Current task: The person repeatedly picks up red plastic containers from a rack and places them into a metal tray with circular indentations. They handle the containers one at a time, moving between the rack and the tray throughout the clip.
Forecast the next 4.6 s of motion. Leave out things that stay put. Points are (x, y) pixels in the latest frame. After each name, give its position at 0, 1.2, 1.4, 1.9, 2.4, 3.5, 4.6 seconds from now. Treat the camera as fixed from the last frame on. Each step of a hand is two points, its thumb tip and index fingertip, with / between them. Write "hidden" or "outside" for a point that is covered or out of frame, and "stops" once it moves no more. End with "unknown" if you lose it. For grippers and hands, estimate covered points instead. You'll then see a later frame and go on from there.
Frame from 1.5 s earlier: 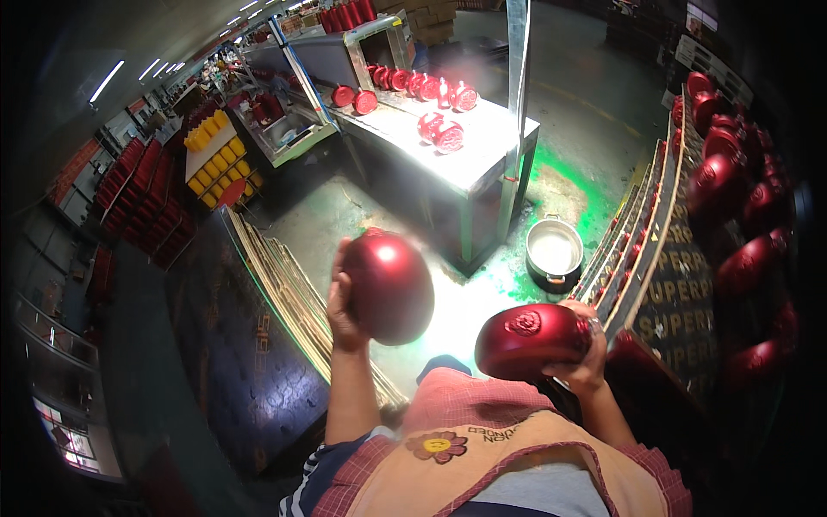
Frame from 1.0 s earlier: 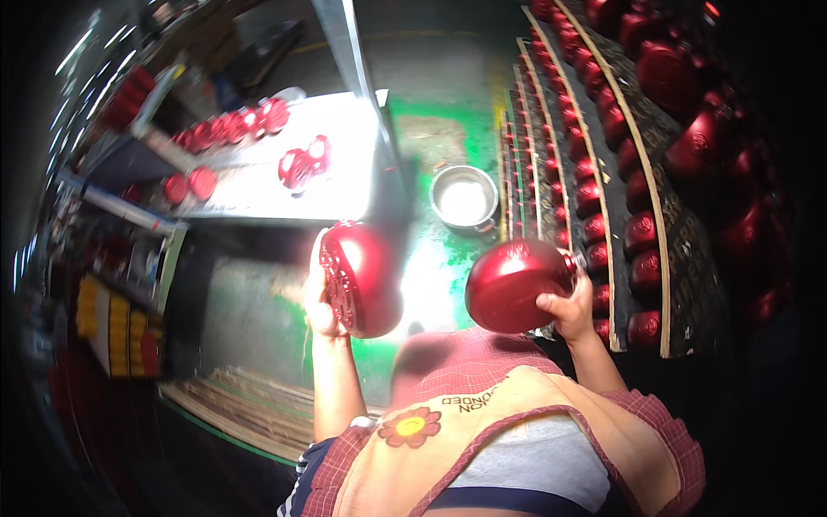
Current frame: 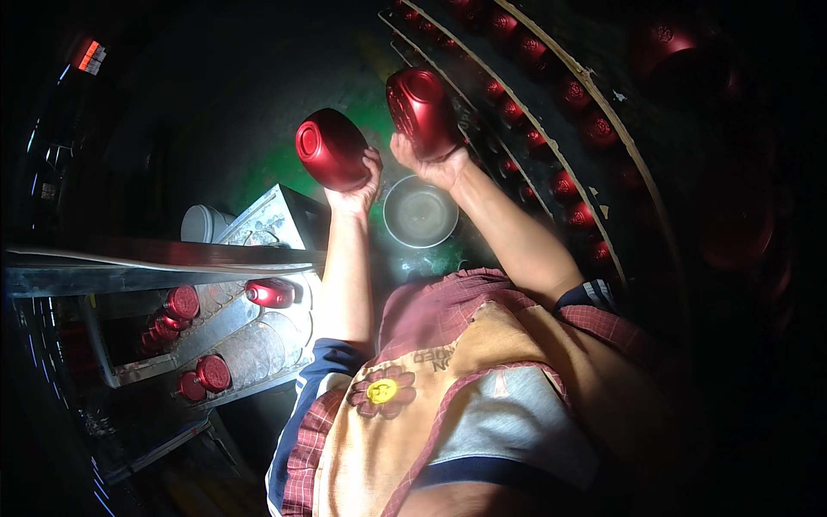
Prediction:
round red bottle: (332, 150) (385, 254) (384, 311) (275, 423) (165, 321) (159, 320) hidden
round red bottle: (421, 114) (483, 242) (484, 263) (389, 346) (300, 356) (219, 261) hidden
left hand: (324, 153)/(353, 141) (360, 246)/(389, 242) (359, 311)/(378, 298) (250, 426)/(247, 406) (161, 320)/(148, 317) (254, 403)/(250, 398) (547, 259)/(550, 255)
right hand: (434, 107)/(403, 109) (499, 216)/(457, 221) (495, 242)/(458, 251) (389, 316)/(372, 323) (291, 349)/(301, 321) (214, 267)/(220, 234) (632, 254)/(631, 244)

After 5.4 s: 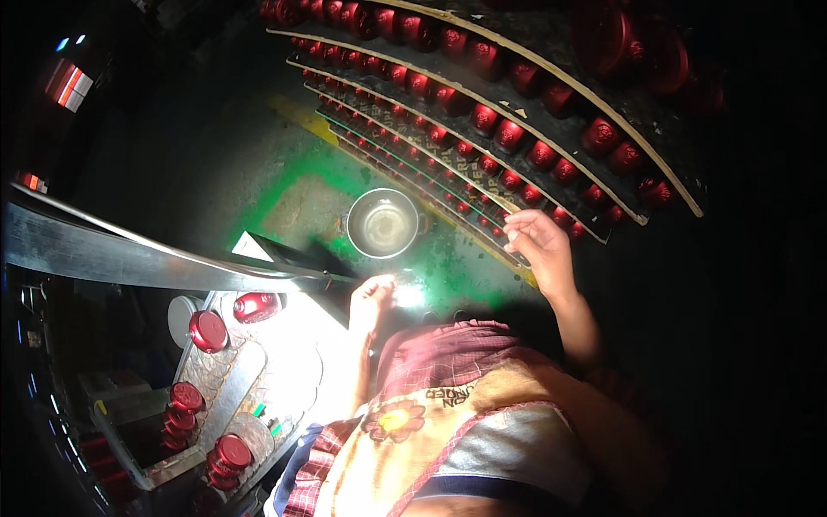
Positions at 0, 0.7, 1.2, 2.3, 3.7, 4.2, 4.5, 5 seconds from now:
left hand: (388, 284)/(392, 278) (335, 287)/(337, 285) (330, 254)/(328, 249) (279, 278)/(276, 278) (230, 94)/(233, 97) (286, 33)/(289, 34) outside outside
right hand: (512, 234)/(508, 222) (413, 133)/(407, 125) (387, 98)/(382, 92) (322, 99)/(321, 97) (213, 59)/(213, 58) (254, 18)/(257, 14) outside outside

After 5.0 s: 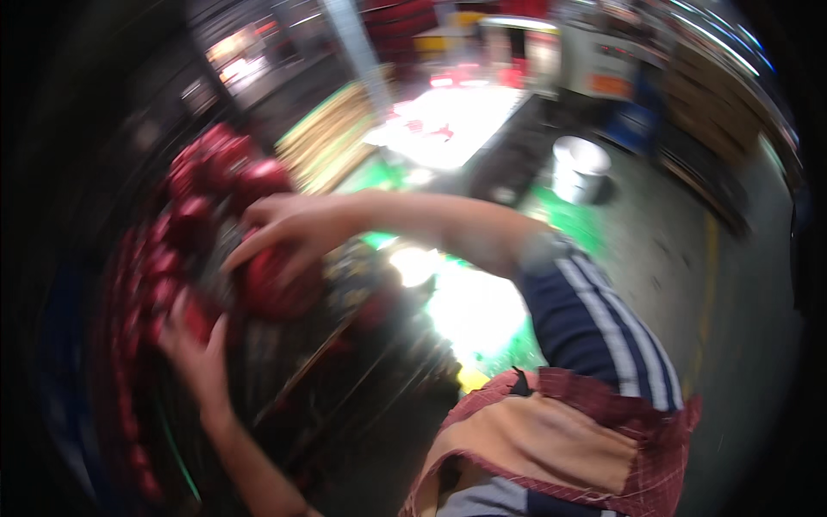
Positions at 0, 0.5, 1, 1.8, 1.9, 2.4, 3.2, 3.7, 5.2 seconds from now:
round red bottle: (191, 319) (205, 326) (379, 305) (516, 104) (530, 88) (564, 82) (483, 112) (459, 114) hidden
round red bottle: (282, 278) (284, 255) (519, 131) (586, 105) (592, 99) (601, 98) (498, 88) (486, 95) hidden
white plastic bucket: (579, 169) (579, 169) (579, 169) (579, 169) (579, 169) (579, 169) (579, 169) (579, 169) (555, 166)
left hand: (214, 322)/(182, 292) (199, 340)/(169, 312) (333, 320)/(308, 303) (491, 106)/(499, 106) (512, 88)/(522, 87) (556, 84)/(569, 84) (477, 109)/(464, 117) (462, 121)/(450, 115) (561, 170)/(545, 171)
right hand: (287, 287)/(232, 271) (299, 275)/(264, 236) (533, 142)/(527, 101) (596, 97)/(599, 98) (602, 91)/(592, 93) (603, 97)/(592, 94) (500, 85)/(500, 79) (487, 99)/(481, 88) (561, 170)/(564, 180)

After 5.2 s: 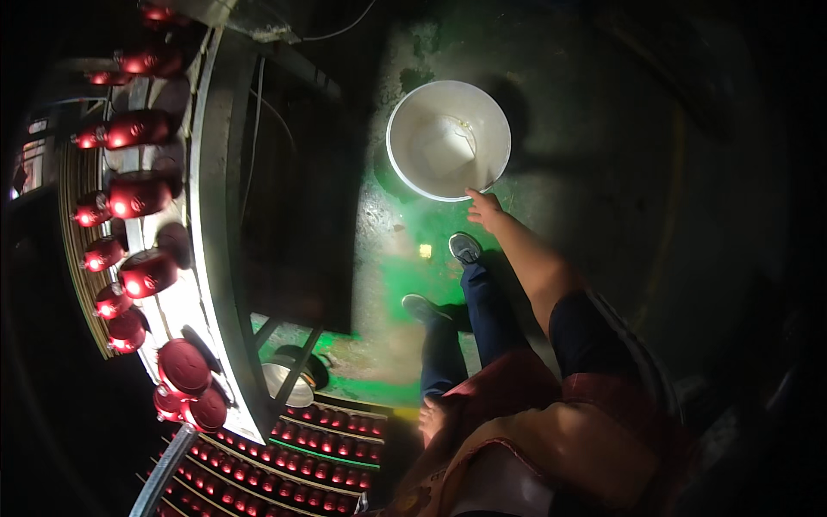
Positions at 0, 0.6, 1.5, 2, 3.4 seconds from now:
white plastic bucket: (448, 141) (424, 215) (342, 403) (370, 437) (370, 437)
left hand: (454, 401)/(430, 402) (458, 394)/(427, 390) (482, 410)/(467, 413) (469, 400)/(461, 397) outside
right hand: (466, 188)/(472, 193) (463, 222)/(464, 221) (395, 325)/(394, 323) (406, 332)/(400, 316) outside

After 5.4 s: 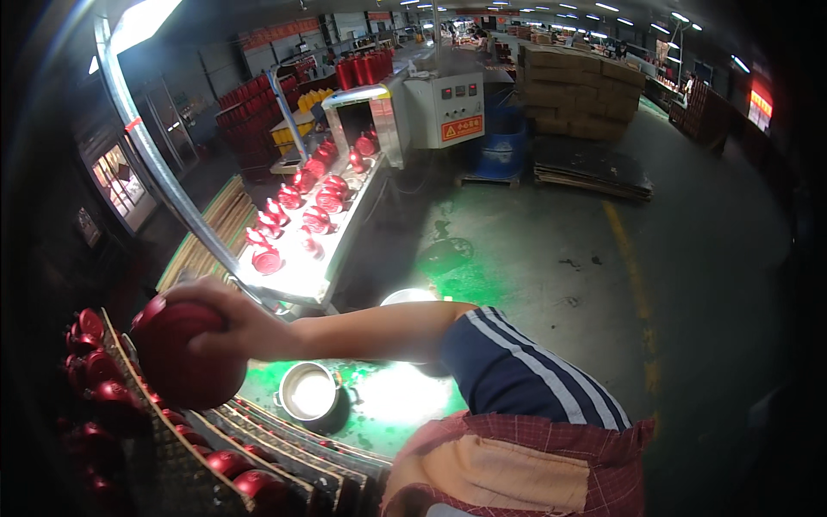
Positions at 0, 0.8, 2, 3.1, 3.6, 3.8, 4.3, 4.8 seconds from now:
round red bottle: (189, 352) (363, 274) (399, 242) (129, 408) (130, 458) stops
round red bottle: hidden (311, 331) (349, 281) (137, 514) (139, 516) stops
right hand: (198, 356)/(169, 301) (377, 249)/(373, 245) (399, 228)/(382, 239) (136, 400)/(105, 381) (133, 460)/(106, 451) (134, 460)/(105, 453) unknown

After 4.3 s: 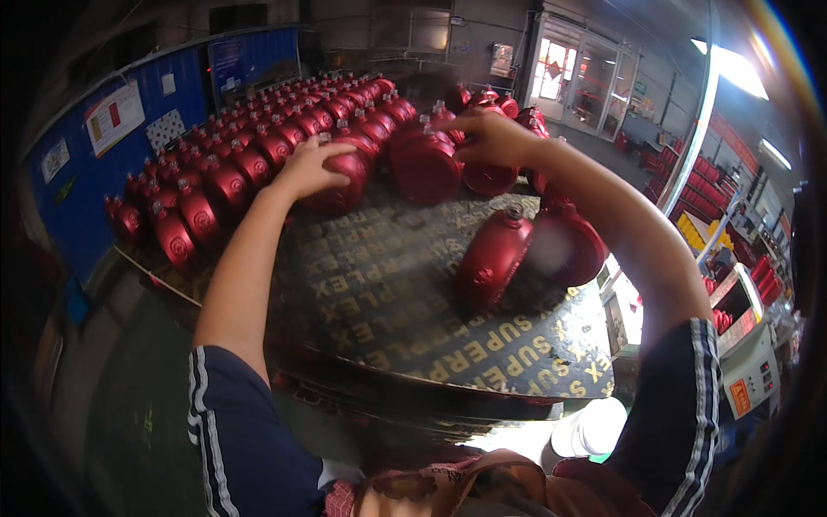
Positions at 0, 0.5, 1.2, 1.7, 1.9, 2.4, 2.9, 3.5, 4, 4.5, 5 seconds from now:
round red bottle: (333, 178) (326, 181) (321, 193) (578, 382) (635, 424) (692, 388) (666, 360) (669, 354) (673, 365) (645, 391) (669, 401)
round red bottle: (426, 165) (421, 164) (481, 116) (728, 289) (718, 345) (705, 365) (675, 392) (683, 386) (681, 391) (662, 394) (656, 329)
left hand: (341, 180)/(350, 145) (334, 188)/(350, 152) (316, 209)/(327, 168) (563, 427)/(525, 362) (620, 424)/(609, 364) (678, 376)/(674, 353) (656, 356)/(666, 369) (660, 351)/(669, 359) (661, 357)/(672, 365) (634, 388)/(641, 391) (651, 404)/(640, 377)
right hand: (462, 160)/(437, 127) (440, 176)/(411, 141) (499, 124)/(478, 83) (717, 300)/(744, 267) (712, 360)/(735, 334) (710, 378)/(718, 369) (681, 390)/(674, 383) (685, 381)/(679, 377) (686, 385)/(678, 383) (667, 385)/(658, 388) (674, 316)/(662, 307)

